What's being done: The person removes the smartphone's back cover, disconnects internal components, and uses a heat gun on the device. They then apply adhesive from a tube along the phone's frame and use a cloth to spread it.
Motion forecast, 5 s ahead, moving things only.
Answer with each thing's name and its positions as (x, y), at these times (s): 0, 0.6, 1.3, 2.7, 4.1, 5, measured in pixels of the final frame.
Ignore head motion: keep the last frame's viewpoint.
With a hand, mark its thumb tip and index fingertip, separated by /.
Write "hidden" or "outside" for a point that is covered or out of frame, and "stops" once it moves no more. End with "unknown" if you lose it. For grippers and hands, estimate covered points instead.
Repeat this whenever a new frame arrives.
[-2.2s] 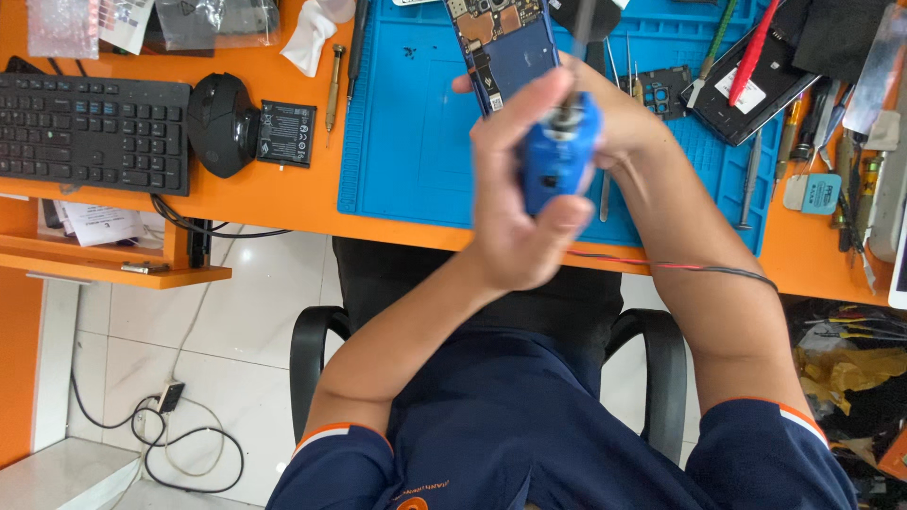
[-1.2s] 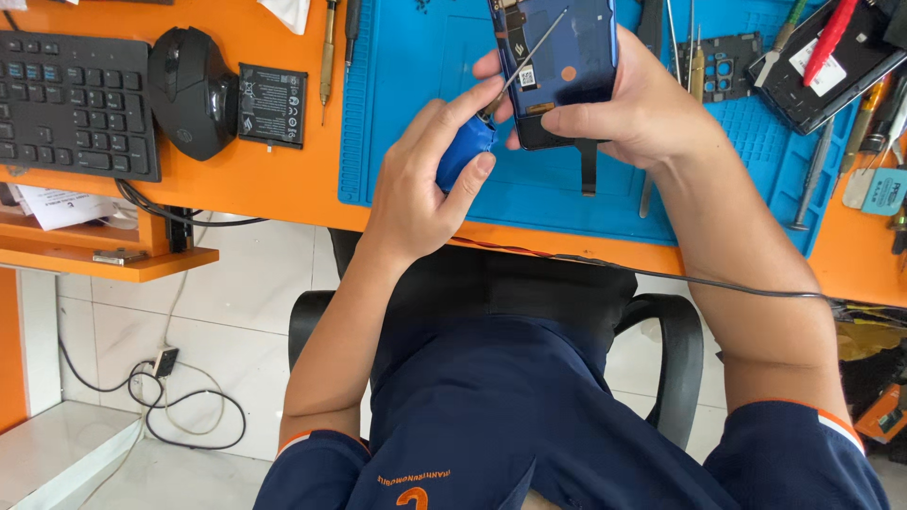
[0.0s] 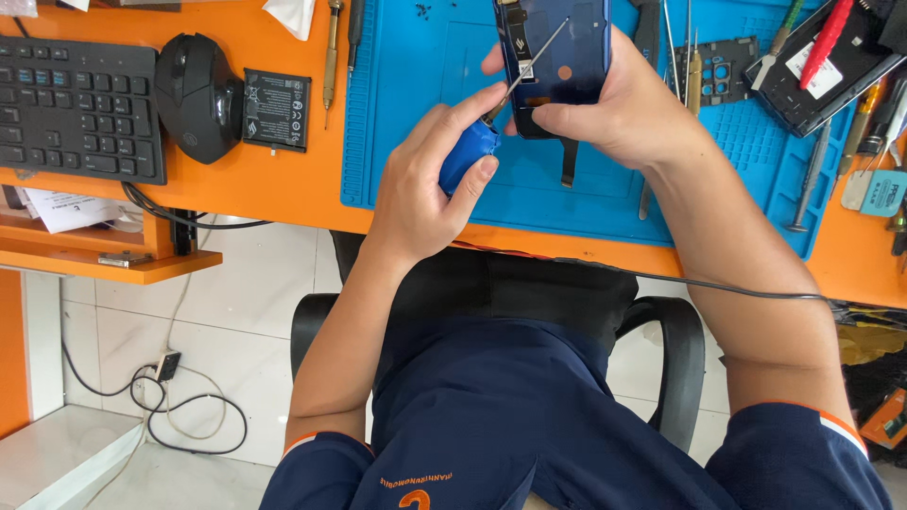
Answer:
opened blue smartphone: (554, 45) (554, 45) (553, 44) (534, 80) (493, 133) (499, 145)
right hand: (525, 116)/(504, 52) (522, 117)/(502, 55) (519, 118)/(503, 55) (526, 89)/(501, 40) outside (604, 19)/(574, 20)

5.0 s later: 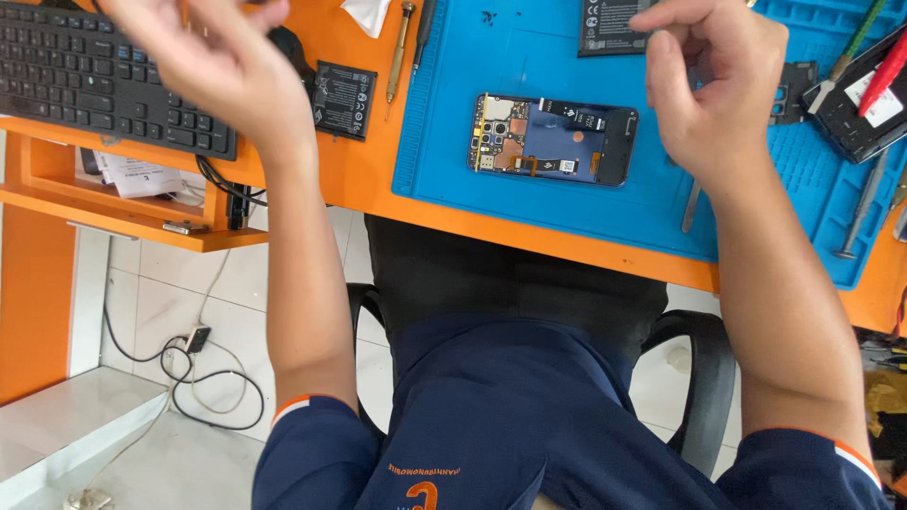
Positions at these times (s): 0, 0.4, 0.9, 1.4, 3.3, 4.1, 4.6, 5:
adhesive tube: hidden (479, 105) (479, 94) (472, 127) (396, 94) (390, 113) (383, 101) (389, 103)
right hand: (667, 36)/(637, 36) (571, 131)/(555, 157) (576, 129)/(567, 123) (564, 123)/(570, 141) unknown

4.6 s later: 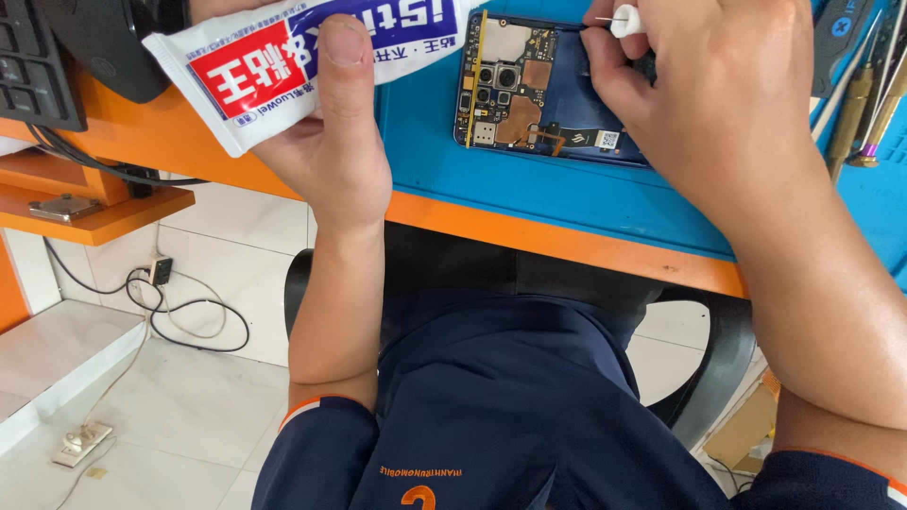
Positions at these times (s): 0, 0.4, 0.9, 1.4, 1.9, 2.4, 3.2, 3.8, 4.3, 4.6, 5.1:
adhesive tube: (305, 54) (317, 51) (336, 52) (525, 69) (594, 60) (595, 66) (590, 65) (579, 61) (570, 60) (564, 60) (556, 58)
left hand: (350, 47)/(267, 17) (357, 40)/outside (371, 45)/outside (582, 80)/(571, 27) (642, 86)/(645, 32) (637, 88)/(646, 28) (636, 76)/(639, 25) (623, 68)/(624, 23) (614, 66)/(612, 21) (609, 64)/(608, 19) (598, 57)/(596, 15)
right hand: (607, 27)/(619, 29) (669, 21)/(660, 23) (685, 51)/(725, 69) (680, 78)/(706, 40) (687, 69)/(706, 47) (686, 69)/(705, 61) (687, 66)/(709, 62) (687, 64)/(710, 64) (692, 64)/(713, 70) stops

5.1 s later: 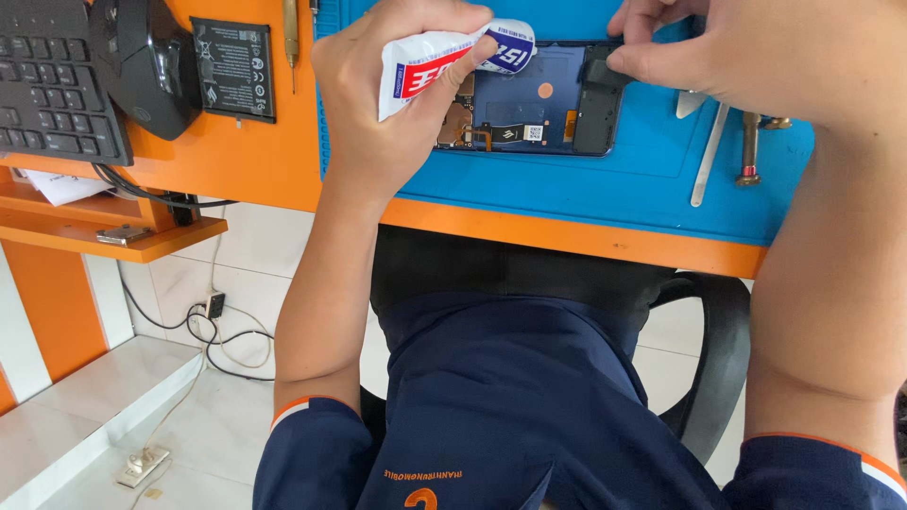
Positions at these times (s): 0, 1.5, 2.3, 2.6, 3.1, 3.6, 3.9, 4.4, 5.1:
adhesive tube: (453, 64) (426, 64) (412, 68) (410, 69) (409, 79) (409, 92) (410, 99) (423, 104) (453, 95)
left hand: (493, 60)/(473, 26) (471, 58)/(444, 28) (452, 60)/(424, 30) (446, 64)/(421, 34) (442, 62)/(428, 46) (443, 72)/(428, 58) (439, 81)/(429, 67) (449, 86)/(445, 74) (472, 81)/(478, 67)

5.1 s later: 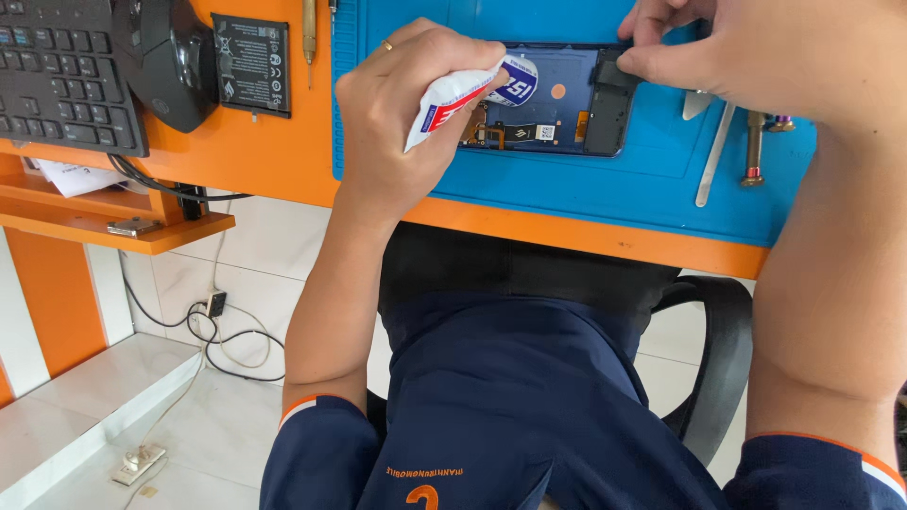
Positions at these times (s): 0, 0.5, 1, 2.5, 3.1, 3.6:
adhesive tube: (468, 93) (480, 90) (454, 91) (432, 78) (297, 72) (305, 71)
small white tube cap: hidden hidden hidden hidden (524, 68) (507, 96)
left hand: (485, 80)/(493, 66) (494, 83)/(503, 60) (479, 79)/(479, 65) (451, 60)/(449, 42) (318, 65)/(274, 48) (328, 73)/(273, 47)
right hand: (627, 60)/(648, 66) (628, 61)/(648, 64) (629, 62)/(653, 62) (632, 60)/(662, 67) (530, 55)/(559, 73) (526, 45)/(535, 72)

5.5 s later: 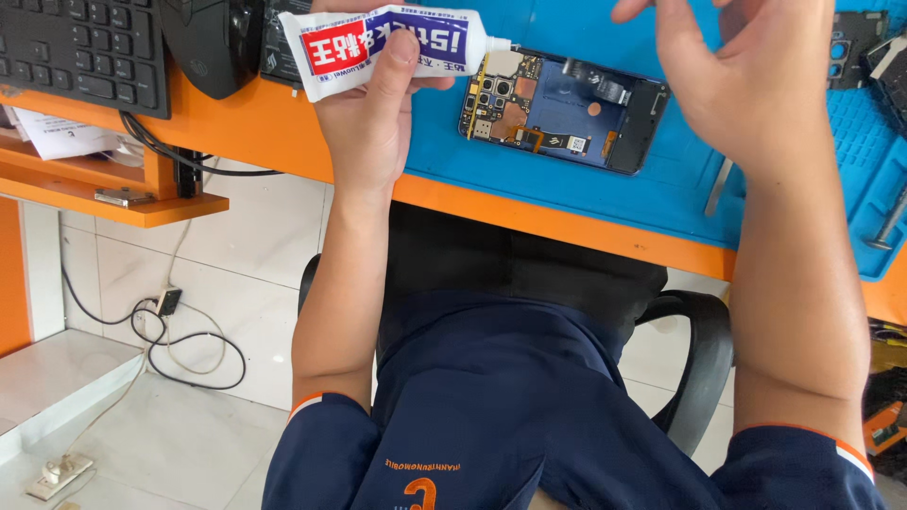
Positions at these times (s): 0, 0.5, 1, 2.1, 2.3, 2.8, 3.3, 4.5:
adhesive tube: (385, 50) (450, 89) (473, 99) (320, 10) outside (480, 25) (468, 25) (469, 64)
small white tube cap: hidden (719, 17) hidden outside outside outside outside outside
white cloth: hidden hidden hidden (332, 0) outside (563, 88) (576, 87) (619, 30)
left hand: (403, 57)/(372, 15) (472, 96)/(440, 45) (494, 109)/(460, 66) outside outside outside (514, 11)/outside (505, 38)/(486, 5)

